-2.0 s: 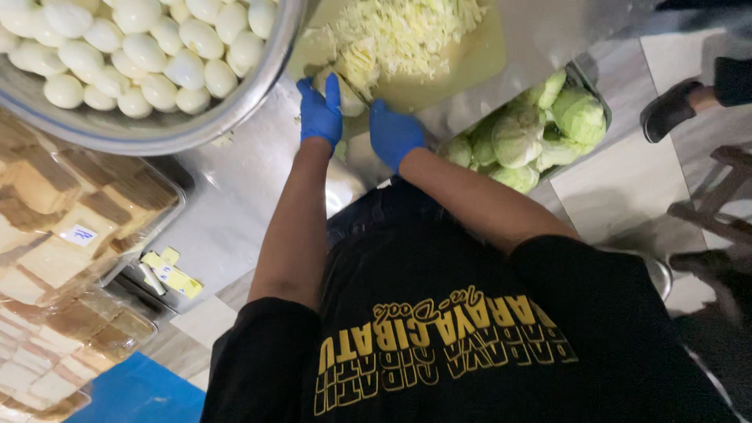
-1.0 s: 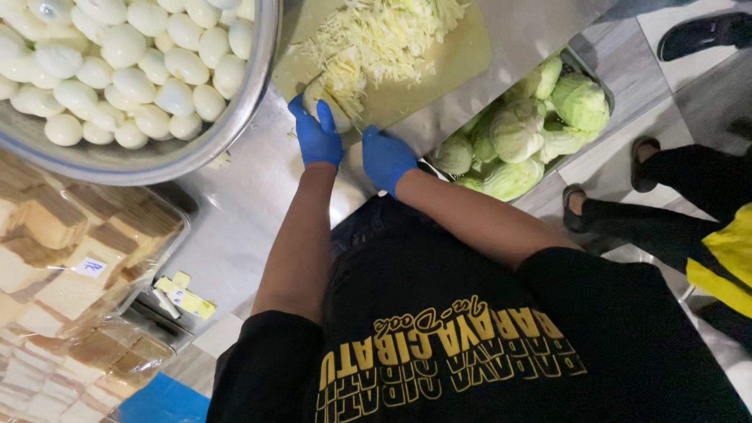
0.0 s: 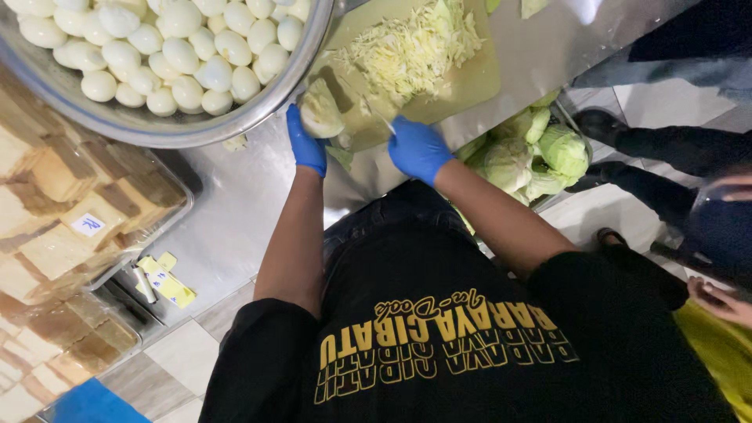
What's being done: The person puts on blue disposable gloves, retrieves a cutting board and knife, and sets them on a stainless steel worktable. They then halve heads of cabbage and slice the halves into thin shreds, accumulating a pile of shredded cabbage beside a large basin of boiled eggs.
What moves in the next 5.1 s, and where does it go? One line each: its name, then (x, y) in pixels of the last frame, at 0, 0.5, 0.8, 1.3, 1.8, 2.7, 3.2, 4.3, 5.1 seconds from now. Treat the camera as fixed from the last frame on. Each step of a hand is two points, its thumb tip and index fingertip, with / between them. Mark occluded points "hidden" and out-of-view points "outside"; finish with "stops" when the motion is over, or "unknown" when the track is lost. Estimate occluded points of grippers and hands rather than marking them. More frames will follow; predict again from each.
cabbage wedge: (320, 112) (353, 105) (353, 106) (346, 109) (340, 111) (341, 110) (338, 108) (352, 119) (352, 122)
kitchen knife: (374, 106) (391, 102) (374, 107) (355, 104) (357, 117) (360, 120) (356, 121) (379, 113) (366, 120)
left hand: (290, 101)/(302, 88) (332, 91)/(333, 90) (326, 83)/(323, 88) (323, 87)/(323, 91) (322, 105)/(320, 99) (329, 113)/(323, 104) (329, 114)/(326, 103) (345, 107)/(351, 108) (352, 109)/(344, 104)
right hand: (393, 136)/(398, 131) (397, 123)/(402, 117) (381, 142)/(382, 135) (378, 142)/(379, 136) (375, 155)/(377, 145) (376, 155)/(380, 148) (370, 163)/(373, 156) (393, 140)/(397, 133) (383, 153)/(385, 147)

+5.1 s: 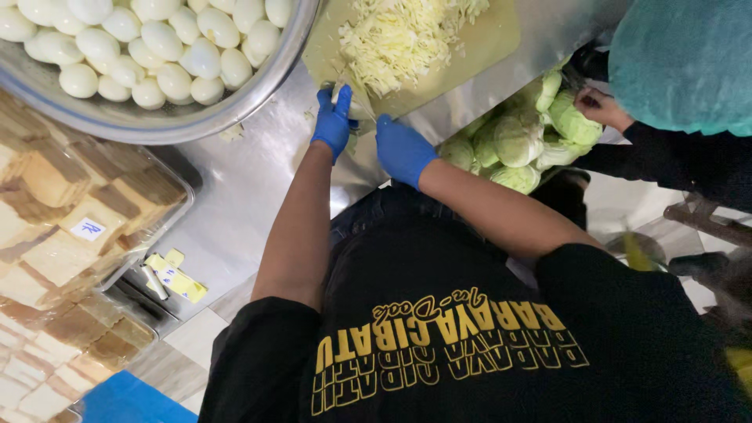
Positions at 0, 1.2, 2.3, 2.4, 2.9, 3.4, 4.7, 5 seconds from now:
kitchen knife: (364, 98) (347, 101) (358, 96) (359, 96) (360, 94) (360, 75) (365, 94) (360, 101)
left hand: (349, 86)/(340, 82) (337, 94)/(325, 85) (349, 106)/(337, 105) (350, 105)/(338, 105) (353, 95)/(341, 93) (354, 90)/(343, 86) (350, 94)/(339, 83) (347, 98)/(336, 94)
right hand: (384, 132)/(386, 126) (373, 130)/(372, 118) (378, 120)/(379, 115) (375, 124)/(377, 115) (380, 108)/(383, 105) (393, 95)/(398, 90) (387, 123)/(388, 114) (381, 125)/(381, 121)

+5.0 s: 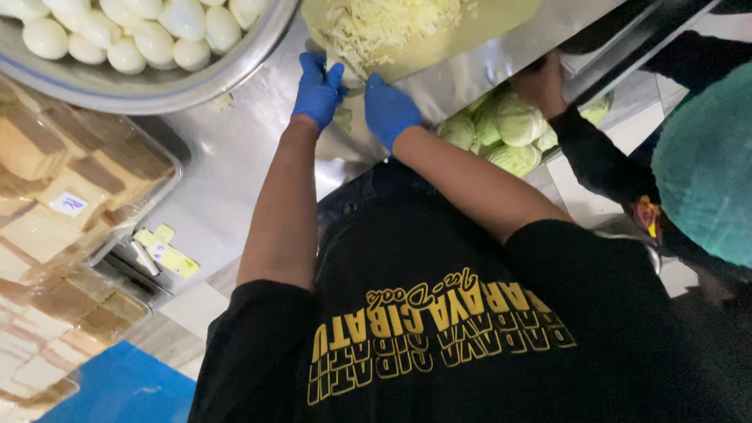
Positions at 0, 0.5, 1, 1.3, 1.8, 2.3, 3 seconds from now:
cabbage wedge: (342, 73) (341, 70) (345, 65) (343, 67) (341, 67) (337, 67) (270, 114)
kitchen knife: (356, 68) (355, 65) (394, 58) (360, 60) (357, 65) (353, 72) (349, 93)
left hand: (342, 65)/(329, 60) (342, 70)/(329, 63) (340, 63)/(330, 54) (343, 65)/(333, 55) (344, 67)/(334, 58) (342, 70)/(327, 58) (251, 103)/(279, 96)
right hand: (377, 95)/(378, 91) (381, 99)/(380, 92) (413, 82)/(420, 82) (389, 101)/(396, 90) (384, 102)/(384, 95) (378, 111)/(383, 101) (381, 121)/(382, 105)

